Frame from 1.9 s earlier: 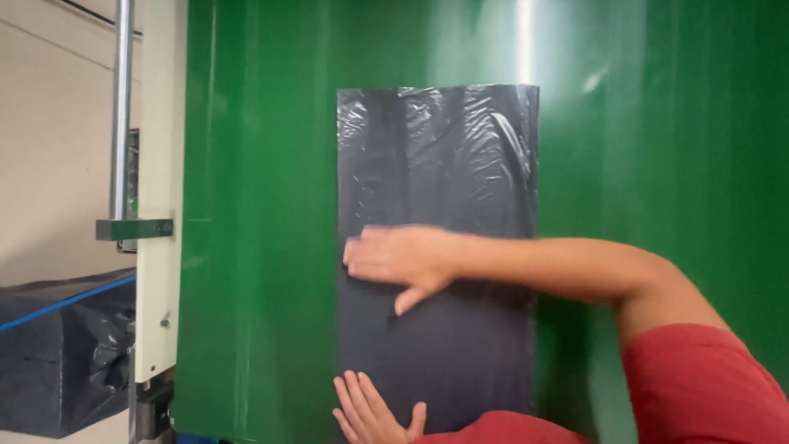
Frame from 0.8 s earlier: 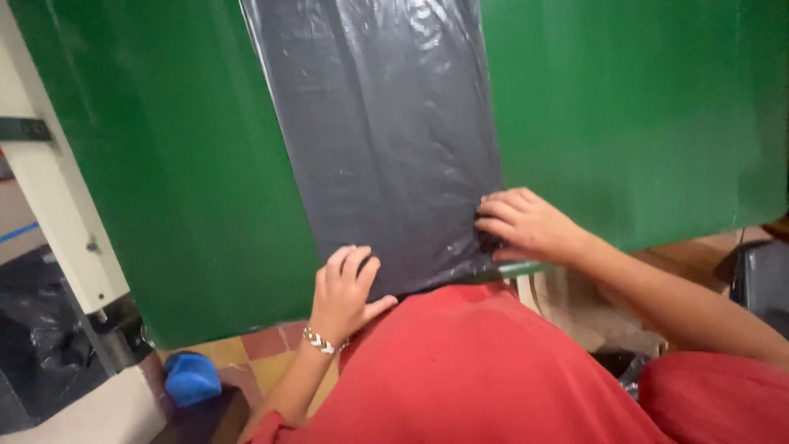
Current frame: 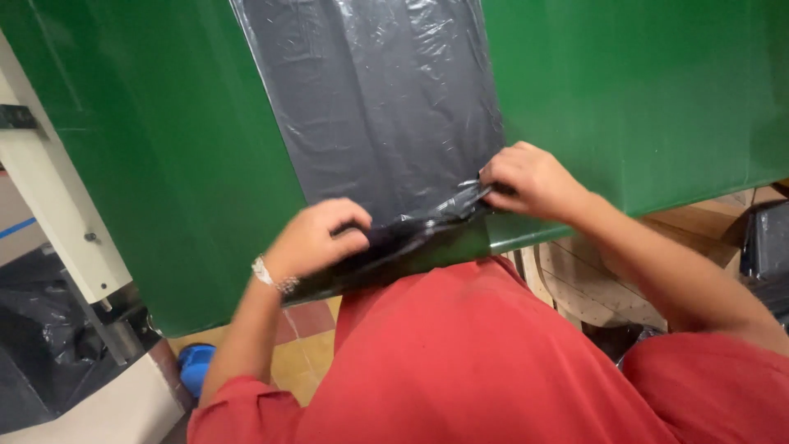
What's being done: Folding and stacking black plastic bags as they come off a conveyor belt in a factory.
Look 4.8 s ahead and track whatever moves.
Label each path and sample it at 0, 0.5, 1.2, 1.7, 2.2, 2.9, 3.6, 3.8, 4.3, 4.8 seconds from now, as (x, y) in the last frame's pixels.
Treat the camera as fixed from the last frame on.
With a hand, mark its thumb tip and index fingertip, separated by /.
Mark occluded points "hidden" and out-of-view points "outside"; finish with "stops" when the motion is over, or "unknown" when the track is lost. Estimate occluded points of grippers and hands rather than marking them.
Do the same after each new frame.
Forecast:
black plastic bag: (376, 105) outside outside outside outside outside outside (348, 7) (359, 6) outside
left hand: (369, 237)/(370, 228) outside/(259, 11) outside outside outside outside outside (222, 7)/outside (362, 18)/outside (316, 77)/(302, 71)
right hand: (481, 194)/(488, 183) outside outside outside outside outside outside (465, 25)/(451, 8) (345, 22)/outside (387, 14)/outside

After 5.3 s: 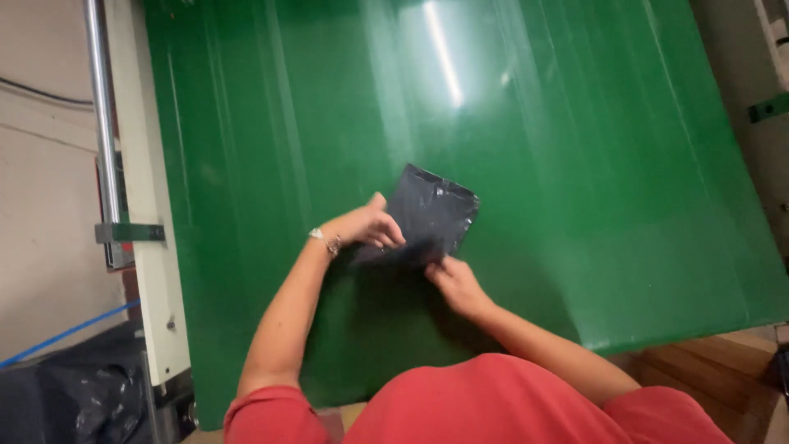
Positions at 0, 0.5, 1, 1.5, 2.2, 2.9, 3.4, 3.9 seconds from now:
black plastic bag: (422, 222) (441, 222) (403, 255) (418, 287) (609, 430) outside outside outside
left hand: (383, 196)/(402, 239) (412, 205)/(406, 199) (132, 257)/(77, 267) (145, 232)/(121, 226) (575, 394)/(579, 384) outside outside outside
right hand: (429, 268)/(423, 268) (468, 225)/(494, 179) (415, 239)/(418, 230) (435, 274)/(434, 253) outside outside outside outside

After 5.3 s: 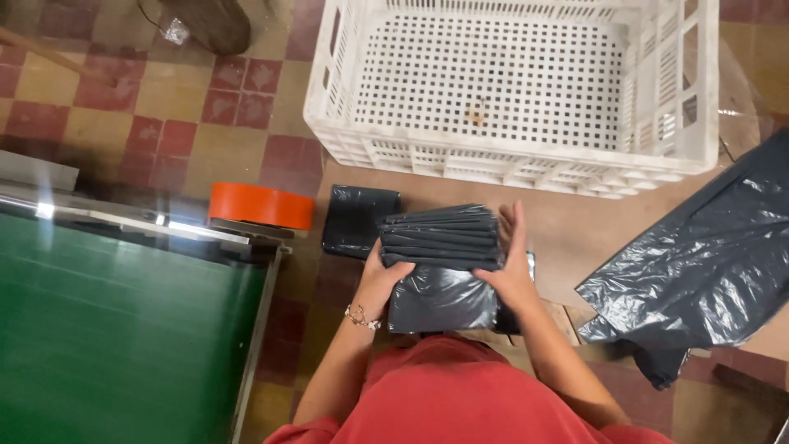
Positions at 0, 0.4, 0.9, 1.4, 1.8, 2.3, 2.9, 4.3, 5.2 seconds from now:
stack of folded black bags: (441, 259) (415, 82) (370, 75) (381, 95) (373, 91) (373, 91) hidden hidden hidden
black plastic bag: hidden hidden hidden outside outside (106, 381) (133, 362) (85, 337) (57, 342)
left hand: (421, 266)/(400, 231) (288, 149)/(281, 125) (233, 351)/(241, 340) (231, 368)/(240, 355) (262, 422)/(253, 413) outside (139, 365)/(102, 349) (57, 429)/(94, 416) (30, 371)/(35, 348)
right hand: (466, 273)/(519, 203) (448, 57)/(453, 74) (389, 55)/(393, 74) (397, 99)/(408, 111) (388, 59)/(406, 49) (226, 342)/(224, 320) (207, 345)/(229, 309) outside/(8, 286) (11, 290)/outside

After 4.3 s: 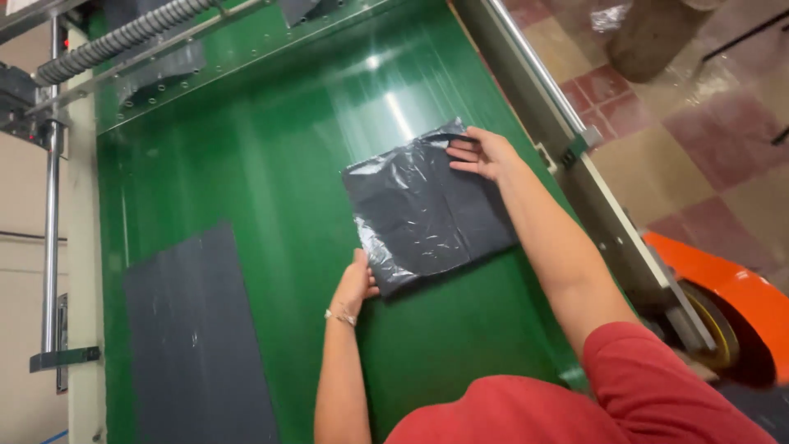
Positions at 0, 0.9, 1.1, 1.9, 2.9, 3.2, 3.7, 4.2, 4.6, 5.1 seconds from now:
black plastic bag: (429, 210) (426, 201) (429, 215) (427, 238) (428, 244) (431, 244) (440, 248) (456, 260) stops
black plastic bag: (197, 345) (197, 345) (197, 345) (197, 345) (197, 345) (197, 345) (197, 345) (197, 345) (197, 345) (216, 363)
left hand: (360, 252)/(376, 266) (417, 213)/(426, 196) (347, 204)/(392, 190) (358, 240)/(337, 222) (414, 251)/(376, 225) (410, 260)/(369, 233) (408, 298)/(410, 277) (430, 256)/(410, 268) (350, 429)/(309, 382) outside
right hand: (466, 129)/(459, 137) (447, 137)/(447, 124) (467, 167)/(470, 160) (480, 265)/(481, 253) (455, 235)/(472, 198) (458, 236)/(485, 196) (418, 305)/(409, 274) (484, 266)/(475, 266) (389, 392)/(368, 358) outside

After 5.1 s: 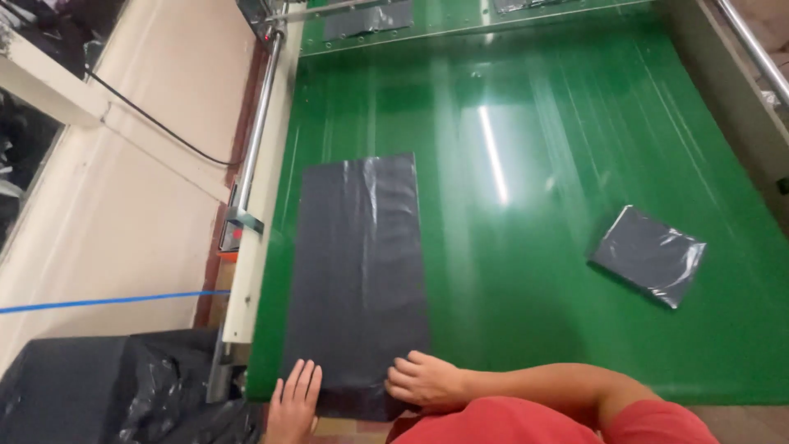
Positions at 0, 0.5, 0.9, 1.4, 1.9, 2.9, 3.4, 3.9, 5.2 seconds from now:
black plastic bag: (648, 255) (648, 255) (648, 255) (648, 255) (648, 255) (648, 255) (648, 255) (648, 255) outside
black plastic bag: (357, 284) (363, 235) (377, 232) (372, 232) (357, 245) (394, 262) (394, 262) (581, 253) outside
left hand: (310, 409)/(319, 366) (281, 198)/(280, 195) (312, 178)/(307, 175) (289, 190)/(331, 204) (307, 263)/(288, 239) (373, 246)/(357, 252) (378, 243)/(372, 236) (578, 227)/(569, 225) outside
right hand: (398, 403)/(388, 385) (384, 202)/(389, 190) (385, 176)/(398, 150) (383, 190)/(385, 176) (391, 254)/(385, 250) (402, 267)/(398, 266) (402, 275)/(406, 272) (643, 279)/(678, 255) outside

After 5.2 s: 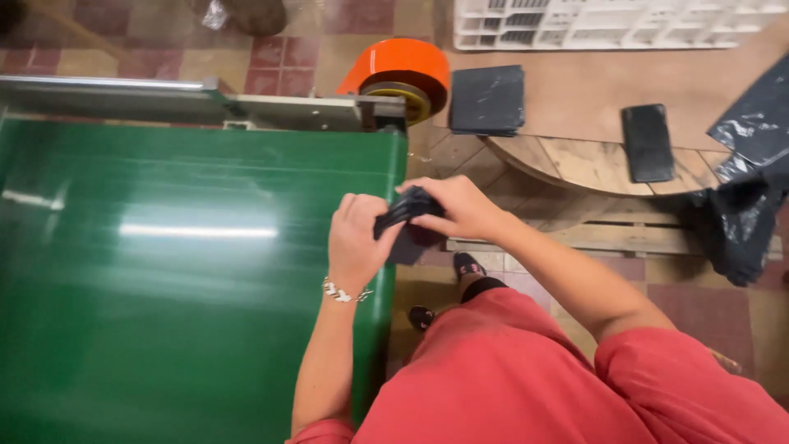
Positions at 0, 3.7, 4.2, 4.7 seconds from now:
black plastic bag: (409, 222) (547, 145) stops
black plastic bag: (404, 220) (545, 143) stops
black plastic bag: hidden hidden outside (275, 263)
right hand: (411, 221)/(400, 186) (465, 309)/(471, 324) (266, 432)/(267, 433) (332, 214)/(333, 179)

